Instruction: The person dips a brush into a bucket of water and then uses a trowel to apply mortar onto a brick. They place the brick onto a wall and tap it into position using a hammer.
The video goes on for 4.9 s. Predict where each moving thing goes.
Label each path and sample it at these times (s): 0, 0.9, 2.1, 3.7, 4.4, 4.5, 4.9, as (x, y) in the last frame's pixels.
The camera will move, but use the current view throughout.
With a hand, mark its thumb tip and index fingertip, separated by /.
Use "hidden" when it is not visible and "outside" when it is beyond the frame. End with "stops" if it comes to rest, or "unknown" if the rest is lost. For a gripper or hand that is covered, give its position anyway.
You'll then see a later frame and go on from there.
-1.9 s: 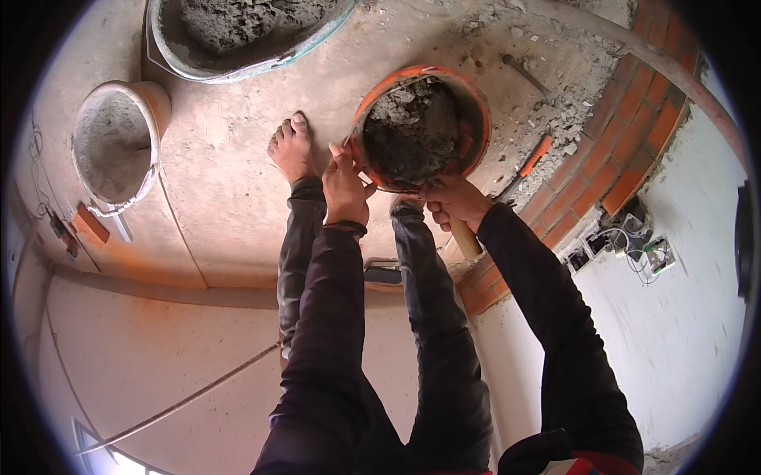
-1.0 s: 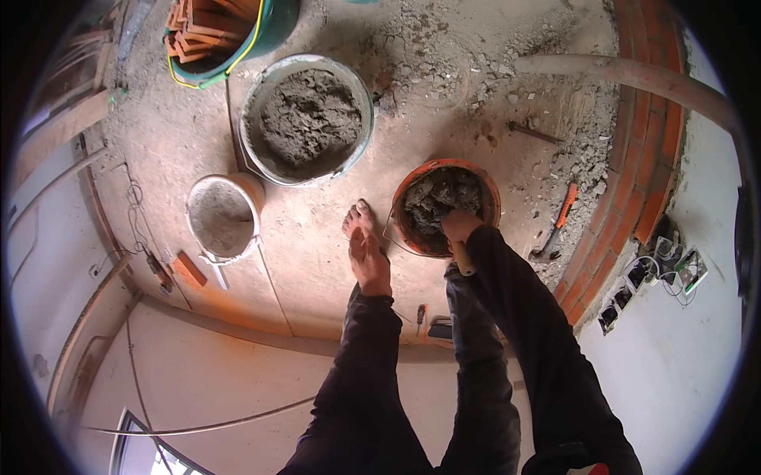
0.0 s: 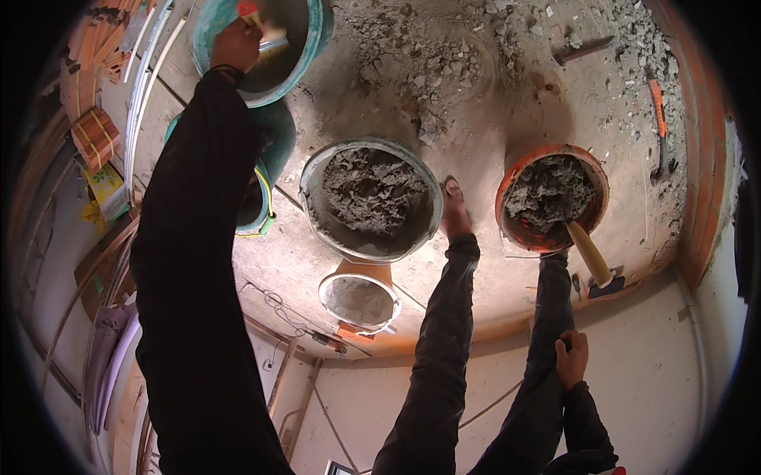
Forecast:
paintbrush with red-tipped handle: (262, 31) (568, 326) (549, 327) (267, 43) (523, 260) (547, 295) (564, 335)
left hand: (266, 28)/(258, 24) (567, 328)/(580, 326) (555, 331)/(548, 325) (256, 39)/(271, 37) (513, 270)/(507, 246) (540, 303)/(541, 296) (559, 351)/(557, 351)
right hand: (559, 344)/(563, 340) (535, 352)/(543, 345) (532, 350)/(543, 344) (531, 349)/(541, 345) stops

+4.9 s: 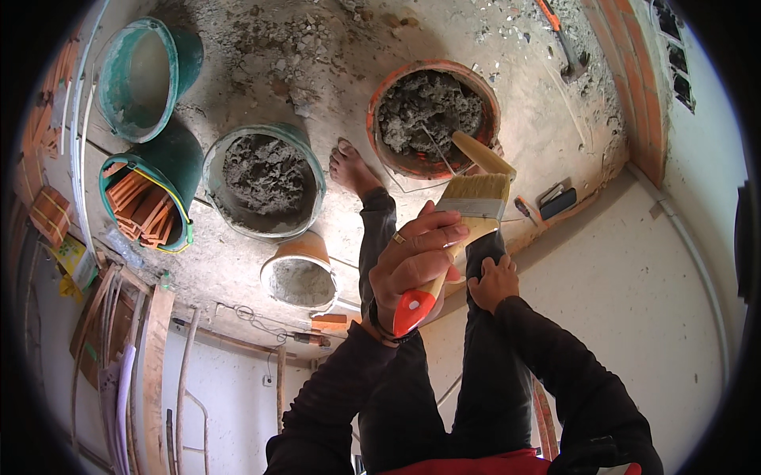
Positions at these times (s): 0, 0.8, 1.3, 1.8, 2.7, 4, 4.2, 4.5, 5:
wooden-handled trowel: (459, 139) (459, 139) (472, 177) (448, 153) (448, 105) (448, 145) (448, 118) (439, 135) (443, 122)
paintbrush with red-tipped handle: (452, 243) (432, 227) (102, 120) hidden hidden hidden hidden hidden hidden
left hand: (460, 265)/(444, 262) (433, 245)/(409, 231) (105, 110)/(103, 110) unknown
right hand: (477, 279)/(487, 272) (499, 154)/(497, 152) (501, 221)/(505, 210) (477, 170)/(470, 174) (496, 124)/(477, 105) (480, 162)/(480, 149) (484, 151)/(467, 128) (472, 161)/(467, 141) (464, 160)/(469, 145)

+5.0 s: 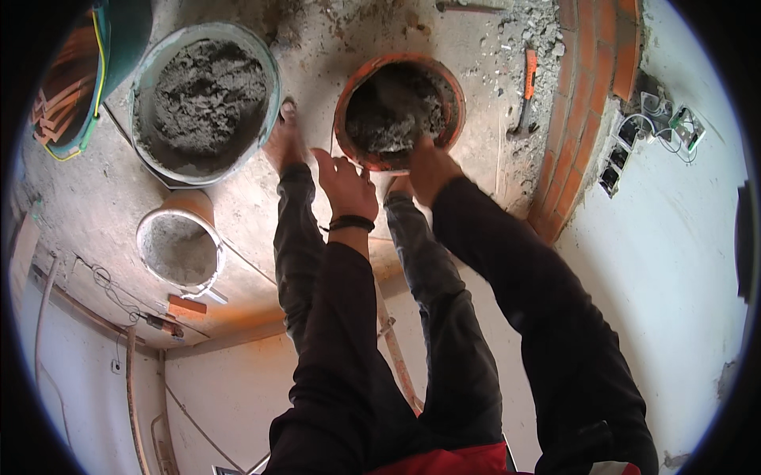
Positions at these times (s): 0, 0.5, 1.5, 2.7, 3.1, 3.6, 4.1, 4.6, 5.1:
wooden-handled trowel: (415, 125) (418, 148) (424, 161) (465, 121) (439, 123) (429, 158) (468, 159) (427, 154) (436, 153)
left hand: (312, 152)/(347, 158) (311, 151)/(354, 151) (308, 149)/(350, 154) (309, 154)/(355, 157) (310, 148)/(358, 150) (309, 150)/(354, 152) (314, 144)/(350, 142) (315, 145)/(354, 149) (311, 149)/(354, 151)
right hand: (414, 167)/(422, 156) (431, 167)/(430, 178) (454, 172)/(448, 177) (491, 146)/(500, 139) (458, 146)/(459, 143) (445, 165)/(447, 166) (496, 155)/(508, 176) (441, 170)/(453, 175) (459, 174)/(463, 175)

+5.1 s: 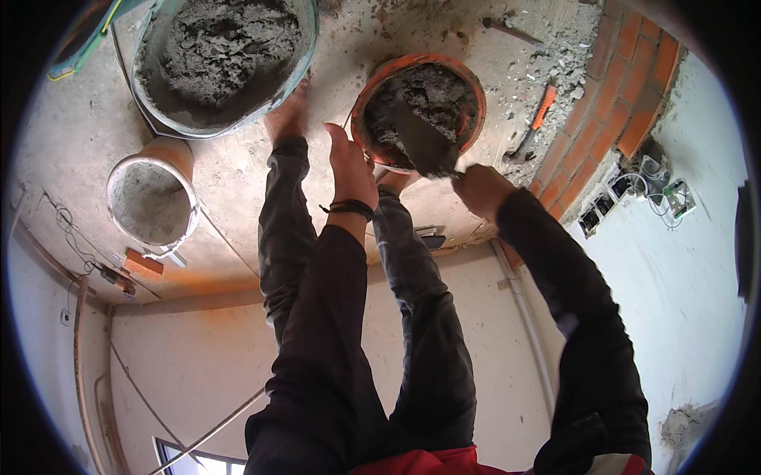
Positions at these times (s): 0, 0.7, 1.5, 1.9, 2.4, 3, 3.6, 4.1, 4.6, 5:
wooden-handled trowel: (441, 160) (399, 148) (464, 145) (426, 166) (473, 181) (413, 147) (439, 157) (496, 126) (429, 137) (446, 154)
right hand: (459, 187)/(462, 187) (419, 158)/(428, 177) (486, 167)/(487, 166) (433, 175)/(433, 180) (493, 191)/(498, 213) (431, 172)/(436, 181) (444, 171)/(457, 174) (511, 162)/(514, 163) (426, 166)/(428, 164) (466, 156)/(467, 175)

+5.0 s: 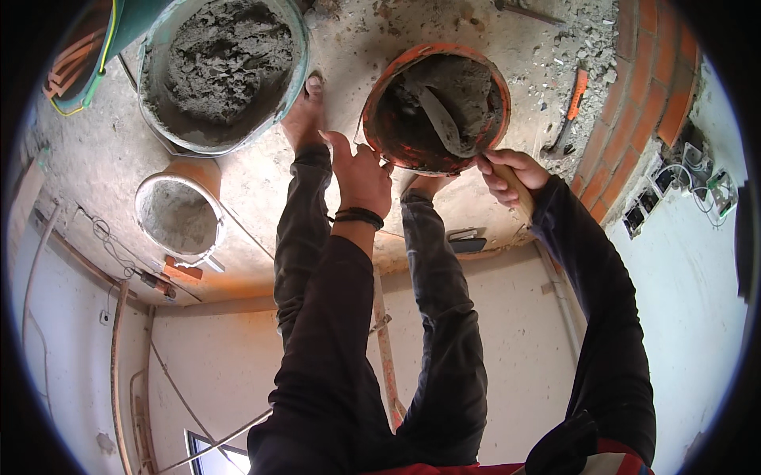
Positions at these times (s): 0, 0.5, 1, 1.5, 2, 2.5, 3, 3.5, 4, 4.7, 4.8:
wooden-handled trowel: (468, 152) (462, 145) (461, 157) (461, 127) (490, 136) (497, 164) (493, 186) (461, 183) (449, 162) (444, 101) (456, 131)
left hand: (324, 133)/(379, 143) (328, 133)/(373, 147) (331, 134)/(383, 147) (337, 130)/(382, 146) (331, 136)/(380, 147) (332, 136)/(365, 160) (330, 134)/(365, 158) (326, 134)/(382, 143) (332, 138)/(379, 150) (334, 133)/(365, 161) (329, 135)/(374, 153)
right hand: (491, 153)/(494, 173) (466, 153)/(472, 162) (476, 178)/(483, 176) (461, 155)/(451, 140) (472, 184)/(472, 167) (475, 186)/(478, 186) (457, 211)/(458, 207) (430, 215)/(435, 201) (435, 152)/(435, 158) (444, 139)/(449, 138) (458, 176)/(464, 168)

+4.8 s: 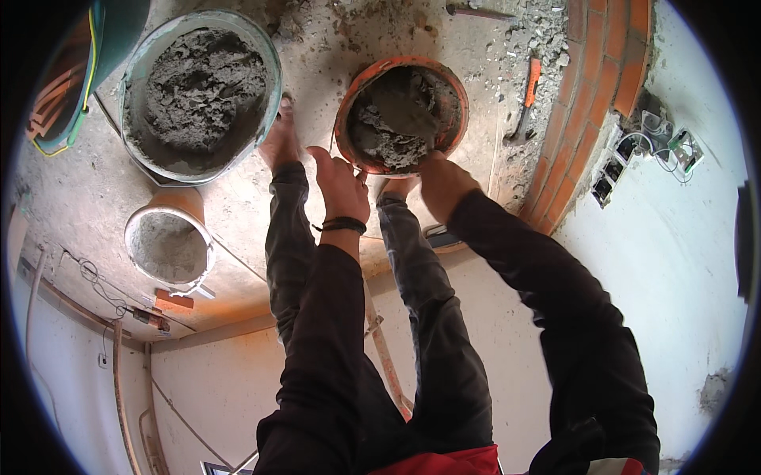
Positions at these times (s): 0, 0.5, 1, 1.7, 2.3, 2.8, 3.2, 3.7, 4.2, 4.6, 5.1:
wooden-handled trowel: (422, 134) (415, 145) (412, 114) (446, 146) (418, 136) (452, 140) (422, 147) (426, 165) (484, 128) (413, 155) (447, 172)
left hand: (305, 151)/(348, 163) (307, 150)/(339, 166) (294, 126)/(341, 123) (301, 117)/(334, 109) (311, 112)/(338, 107) (302, 111)/(312, 98) (304, 110)/(316, 100) (302, 109)/(330, 106) (306, 106)/(329, 96) (306, 101)/(329, 94) (297, 107)/(320, 100)
right hand: (428, 175)/(433, 167) (431, 174)/(437, 162) (428, 154)/(431, 139) (451, 165)/(445, 187) (414, 146)/(419, 151) (448, 171)/(451, 159) (433, 170)/(438, 180) (439, 172)/(456, 197) (485, 163)/(499, 166) (422, 171)/(423, 174) (469, 179)/(472, 208)

